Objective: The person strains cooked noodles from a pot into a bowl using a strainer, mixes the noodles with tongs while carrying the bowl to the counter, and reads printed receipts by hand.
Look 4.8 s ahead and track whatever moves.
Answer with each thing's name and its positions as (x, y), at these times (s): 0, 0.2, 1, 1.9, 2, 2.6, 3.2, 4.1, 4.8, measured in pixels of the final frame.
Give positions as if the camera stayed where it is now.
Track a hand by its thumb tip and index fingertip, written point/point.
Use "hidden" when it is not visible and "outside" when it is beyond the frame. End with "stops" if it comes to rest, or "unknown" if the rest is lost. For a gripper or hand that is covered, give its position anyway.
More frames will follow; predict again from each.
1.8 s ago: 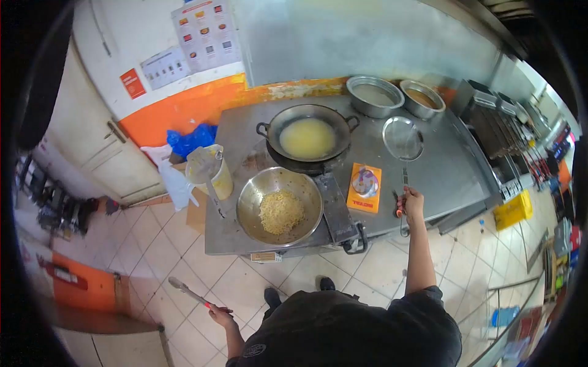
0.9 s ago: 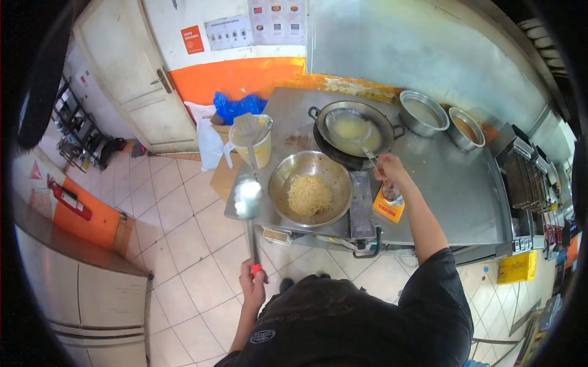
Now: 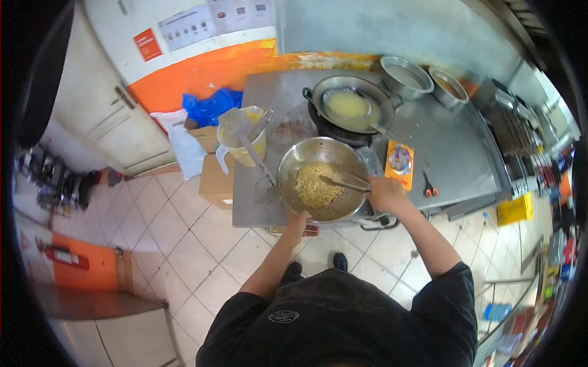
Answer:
metal tongs with red handles: (351, 183) (342, 201) (432, 344) (487, 324) (508, 313) (530, 287) (534, 274) (547, 250) (554, 248)
steel mixing bowl of noodles: (322, 180) (323, 199) (422, 318) (481, 306) (492, 293) (516, 274) (532, 264) (541, 245) (549, 244)
left hand: (309, 214)/(306, 208) (301, 232)/(303, 226) (399, 322)/(408, 309) (475, 304)/(472, 301) (488, 290)/(486, 288) (513, 272)/(511, 270) (532, 261)/(530, 256) (541, 238)/(540, 235) (549, 239)/(548, 237)
right hand: (367, 195)/(373, 183) (360, 214)/(362, 210) (435, 357)/(433, 357) (486, 334)/(486, 335) (507, 325)/(509, 324) (530, 296)/(531, 296) (534, 281)/(535, 280) (547, 255)/(548, 255) (553, 251)/(554, 252)

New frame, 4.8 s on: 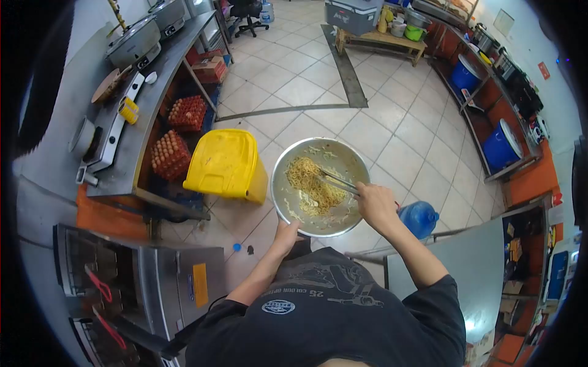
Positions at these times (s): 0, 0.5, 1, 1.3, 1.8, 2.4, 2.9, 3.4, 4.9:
metal tongs with red handles: (347, 186) (339, 85) (342, 39) (340, 34) (314, 15) outside outside outside outside
steel mixing bowl of noodles: (321, 187) (316, 93) (321, 48) (324, 37) (305, 20) (291, 5) outside outside outside
left hand: (299, 223)/(293, 206) (300, 114)/(296, 109) (310, 60)/(306, 58) (314, 45)/(309, 46) (296, 27)/(293, 28) (286, 9)/(283, 11) outside outside outside
right hand: (359, 199)/(363, 192) (348, 92)/(352, 89) (352, 43)/(355, 41) (345, 36)/(346, 35) (319, 16)/(322, 15) outside outside outside outside

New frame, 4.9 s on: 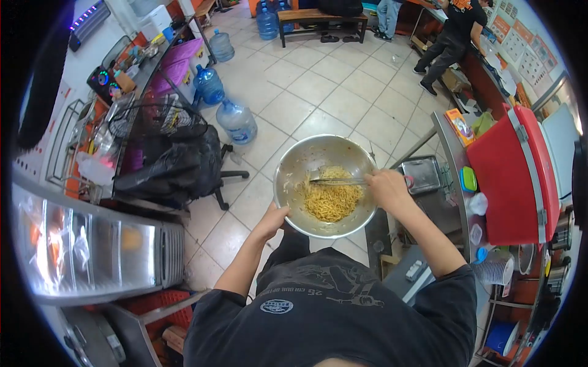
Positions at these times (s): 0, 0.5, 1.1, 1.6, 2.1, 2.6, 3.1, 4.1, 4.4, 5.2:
metal tongs with red handles: (351, 182) (326, 89) (344, 70) (376, 46) (390, 39) (403, 33) (420, 16) (419, 10) (421, 9) (441, 13)
steel mixing bowl of noodles: (326, 186) (322, 94) (339, 64) (372, 48) (388, 36) (394, 25) (408, 20) (411, 12) (413, 11) (434, 13)
left hand: (291, 212)/(291, 197) (293, 110)/(296, 104) (321, 78)/(319, 74) (357, 53)/(355, 54) (372, 37)/(371, 36) (381, 24)/(379, 23) (398, 18)/(395, 18) (403, 9)/(402, 11) (406, 8)/(404, 10) (427, 9)/(426, 11)
right hand: (375, 181)/(372, 178) (341, 95)/(346, 96) (352, 77)/(357, 79) (383, 51)/(386, 54) (396, 43)/(398, 45) (407, 35)/(410, 36) (424, 18)/(425, 19) (422, 10)/(422, 11) (424, 9)/(424, 10) (445, 14)/(446, 15)

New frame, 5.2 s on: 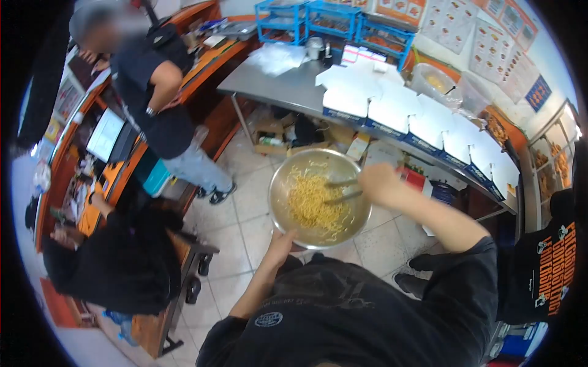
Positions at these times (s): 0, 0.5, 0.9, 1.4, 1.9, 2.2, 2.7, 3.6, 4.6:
metal tongs with red handles: (351, 189) (340, 162) (344, 145) (355, 151) (351, 143) (339, 138) (353, 141) (346, 153) (355, 159)
steel mixing bowl of noodles: (320, 198) (315, 151) (318, 142) (326, 144) (317, 133) (320, 140) (333, 143) stops
left hand: (297, 232)/(291, 214) (289, 173)/(286, 162) (286, 160)/(289, 150) (297, 162)/(296, 151) (290, 150)/(290, 141) (294, 156)/(292, 150) (306, 162)/(302, 151) (306, 164)/(304, 155) (303, 164)/(305, 155)
right hand: (371, 189)/(373, 187) (350, 169)/(356, 161) (351, 154)/(358, 142) (363, 164)/(372, 147) (362, 152)/(366, 138) (349, 145)/(353, 139) (364, 152)/(369, 144) (354, 166)/(357, 151) (365, 171)/(367, 157)

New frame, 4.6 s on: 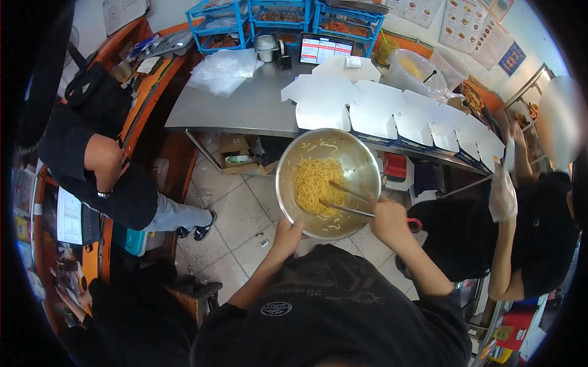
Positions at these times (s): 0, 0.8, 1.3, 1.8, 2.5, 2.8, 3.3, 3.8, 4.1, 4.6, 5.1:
metal tongs with red handles: (360, 205) (302, 207) (264, 270) (264, 332) (261, 268) (249, 203) (251, 115) (268, 86) (267, 92) stops
steel mixing bowl of noodles: (329, 183) (270, 209) (246, 295) (246, 352) (245, 267) (230, 194) (232, 105) (250, 76) stops
left hand: (301, 223)/(299, 207) (258, 253)/(247, 240) (267, 329)/(244, 334) outside (249, 310)/(239, 299) (227, 245)/(216, 232) (212, 122)/(210, 124) (223, 87)/(221, 97) (168, 91)/(174, 95) (110, 110)/(114, 111) (87, 158)/(88, 162)
right hand: (374, 216)/(374, 199) (313, 233)/(312, 217) (292, 295)/(286, 284) (282, 356)/(272, 349) (281, 300)/(274, 281) (269, 230)/(265, 199) (242, 118)/(243, 102) (226, 95)/(225, 94) (212, 83)/(215, 88) (181, 91)/(183, 92) (162, 92)/(165, 96)

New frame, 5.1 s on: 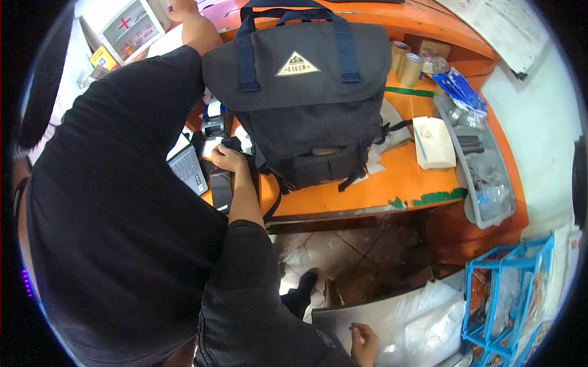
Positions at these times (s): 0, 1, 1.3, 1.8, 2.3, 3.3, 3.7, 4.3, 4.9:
long printed paper receipt: (214, 110) hidden hidden (215, 126) (289, 221) outside outside outside outside

